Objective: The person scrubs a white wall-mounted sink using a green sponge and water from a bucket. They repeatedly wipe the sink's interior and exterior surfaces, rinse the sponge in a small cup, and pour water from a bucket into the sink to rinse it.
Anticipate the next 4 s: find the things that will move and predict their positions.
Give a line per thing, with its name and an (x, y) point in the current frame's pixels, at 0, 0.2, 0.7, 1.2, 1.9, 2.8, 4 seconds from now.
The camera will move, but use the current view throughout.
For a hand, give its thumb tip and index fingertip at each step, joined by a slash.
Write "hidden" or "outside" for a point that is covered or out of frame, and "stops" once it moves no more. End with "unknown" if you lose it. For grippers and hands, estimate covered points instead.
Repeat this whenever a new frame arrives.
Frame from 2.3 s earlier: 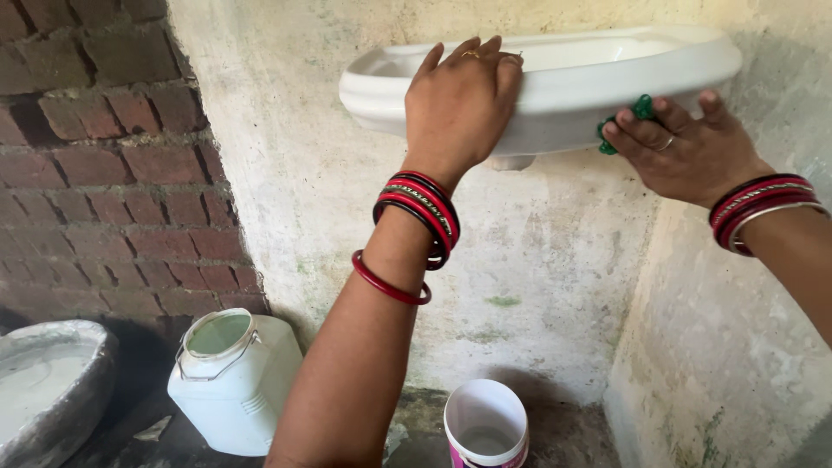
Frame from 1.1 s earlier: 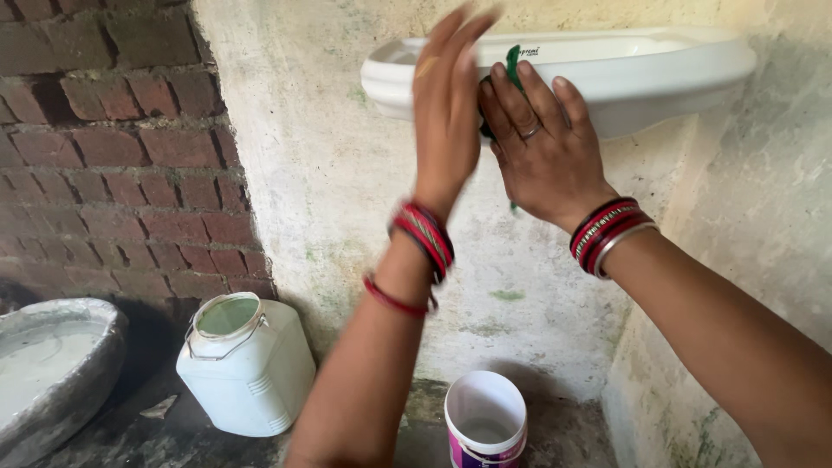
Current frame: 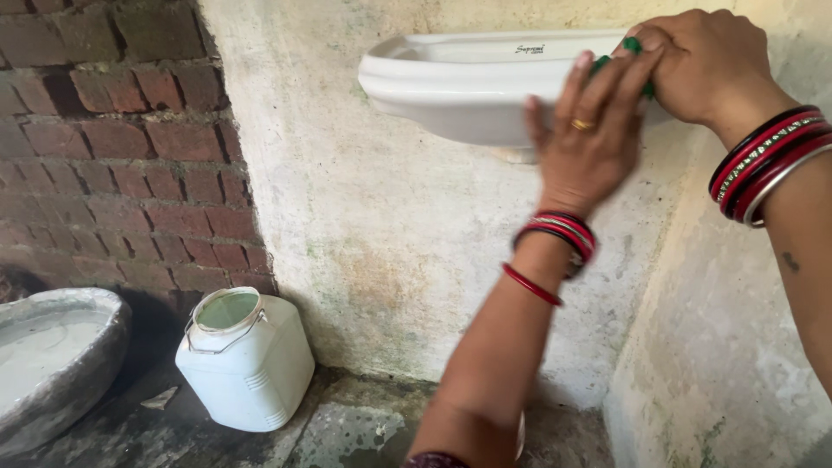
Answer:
green scrubbing cloth: (621, 68) (558, 98) (487, 79) (412, 59) (447, 68) (584, 39) hidden
left hand: (646, 94)/(650, 53) (554, 96)/(553, 59) (659, 84)/(651, 47) (400, 62)/(413, 47) (438, 66)/(447, 60) (577, 48)/(566, 35) (496, 40)/(492, 37)
right hand: (641, 32)/(631, 56) (643, 37)/(630, 54) (625, 74)/(620, 38) (625, 32)/(622, 59) (623, 48)/(612, 66) (628, 39)/(613, 60) (538, 53)/(550, 66)

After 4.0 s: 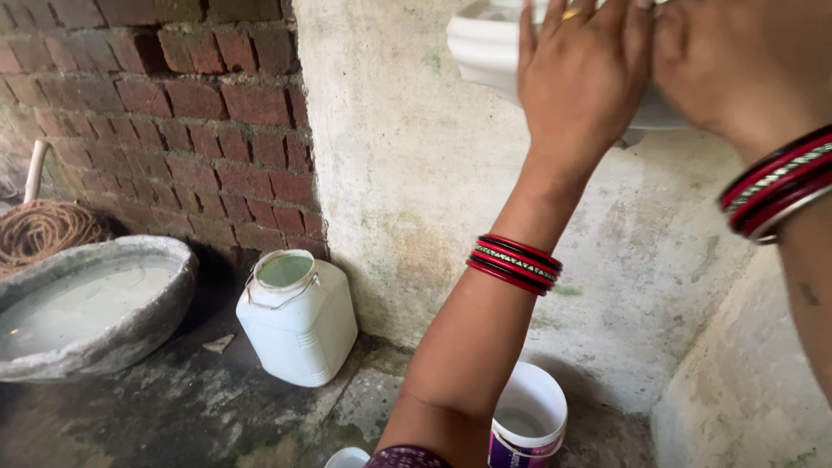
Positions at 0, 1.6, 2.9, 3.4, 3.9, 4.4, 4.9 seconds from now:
small white plastic cup: (348, 460) (348, 460) outside outside outside outside outside
right hand: (671, 28)/(679, 44) (513, 263)/(509, 253) outside outside outside outside outside

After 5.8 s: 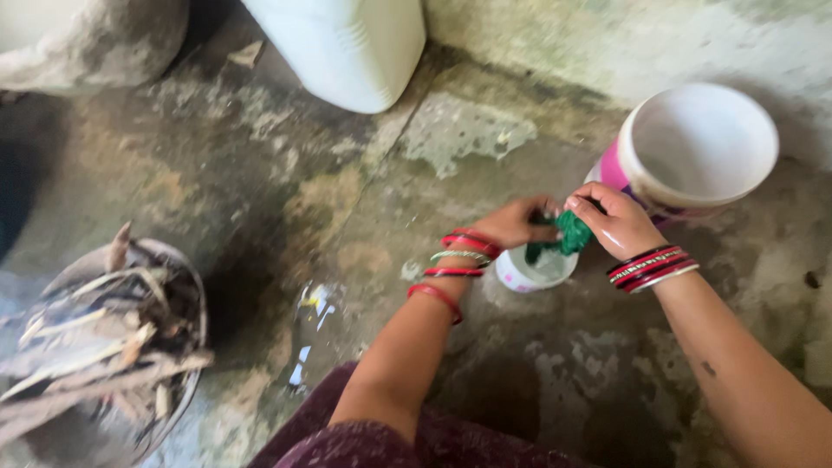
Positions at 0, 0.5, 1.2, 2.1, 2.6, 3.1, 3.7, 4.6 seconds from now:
green scrubbing cloth: (564, 234) (565, 249) (566, 268) hidden hidden (628, 228) (718, 269) outside
small white plastic cup: (536, 263) (541, 254) (539, 286) stops
left hand: (557, 239)/(559, 222) (552, 260)/(548, 259) (598, 230)/(587, 231) (628, 225)/(611, 219) (622, 217)/(615, 217) (631, 201)/(631, 191) (765, 238)/(722, 234) outside
right hand: (571, 208)/(570, 208) (574, 244)/(562, 229) (601, 216)/(579, 212) (647, 169)/(616, 206) (603, 189)/(594, 197) (674, 208)/(660, 205) (803, 194)/(797, 149) outside

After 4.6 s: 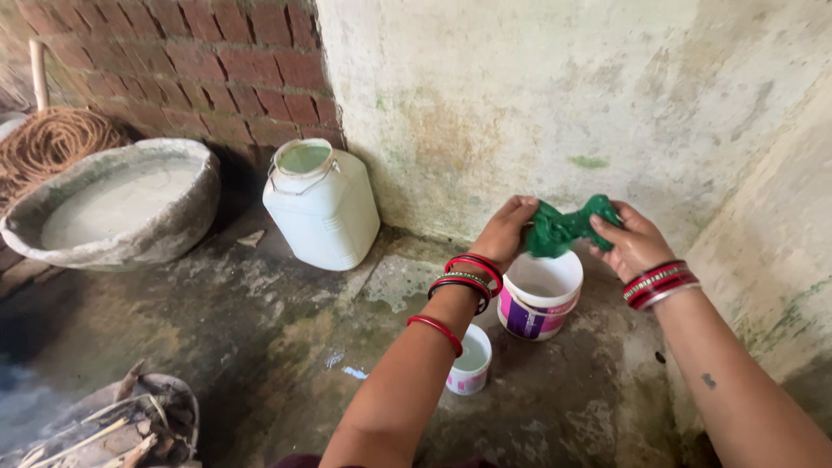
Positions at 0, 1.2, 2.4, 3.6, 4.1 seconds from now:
green scrubbing cloth: (569, 226) outside outside outside outside
left hand: (534, 205)/(539, 210) outside outside outside outside
right hand: (595, 220)/(593, 209) outside outside outside outside

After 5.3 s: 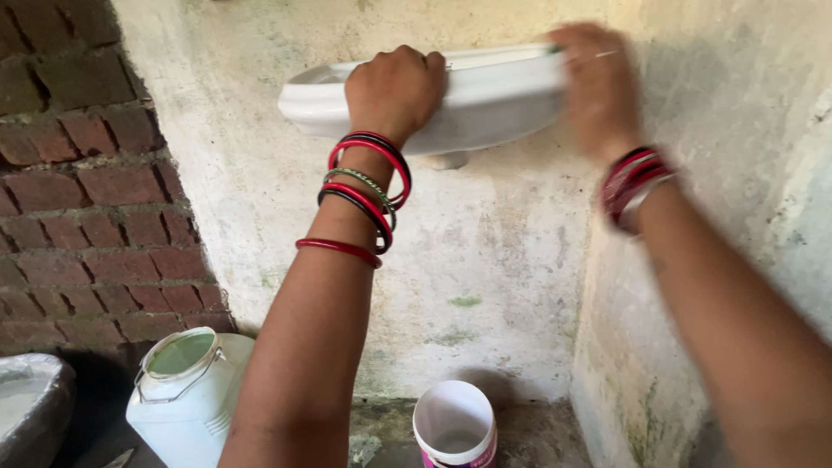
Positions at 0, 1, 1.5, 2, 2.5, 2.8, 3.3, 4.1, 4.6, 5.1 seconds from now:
green scrubbing cloth: (556, 49) hidden hidden hidden hidden hidden hidden hidden (458, 54) hidden
left hand: (429, 54)/(414, 85) (383, 49)/(384, 62) (371, 53)/(375, 71) (365, 51)/(367, 65) (357, 53)/(366, 71) (358, 58)/(365, 74) (356, 58)/(366, 78) (359, 53)/(367, 75) (364, 55)/(370, 72) (367, 59)/(372, 72)
right hand: (564, 58)/(547, 45) (418, 54)/(434, 67) (567, 41)/(576, 60) (410, 61)/(425, 73) (502, 46)/(514, 65) (390, 57)/(412, 72) (543, 52)/(549, 68) (566, 42)/(564, 68) (491, 67)/(489, 82) (448, 73)/(447, 78)

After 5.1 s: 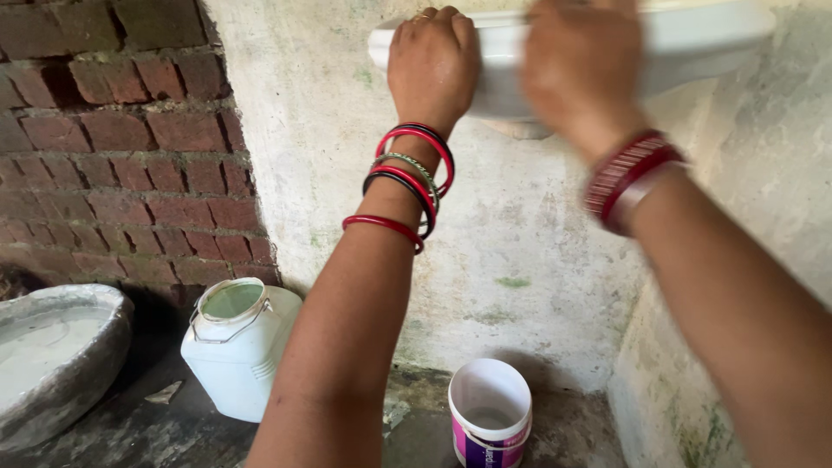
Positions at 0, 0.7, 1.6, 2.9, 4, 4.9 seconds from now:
green scrubbing cloth: hidden hidden hidden hidden (500, 21) (434, 36)
left hand: (457, 16)/(457, 32) (452, 7)/(448, 34) (462, 16)/(451, 31) (457, 13)/(449, 30) (452, 23)/(454, 11) (424, 28)/(417, 0)
right hand: (546, 36)/(543, 42) (609, 32)/(612, 53) (590, 44)/(595, 68) (699, 48)/(699, 32) (473, 80)/(476, 32) (597, 21)/(603, 28)

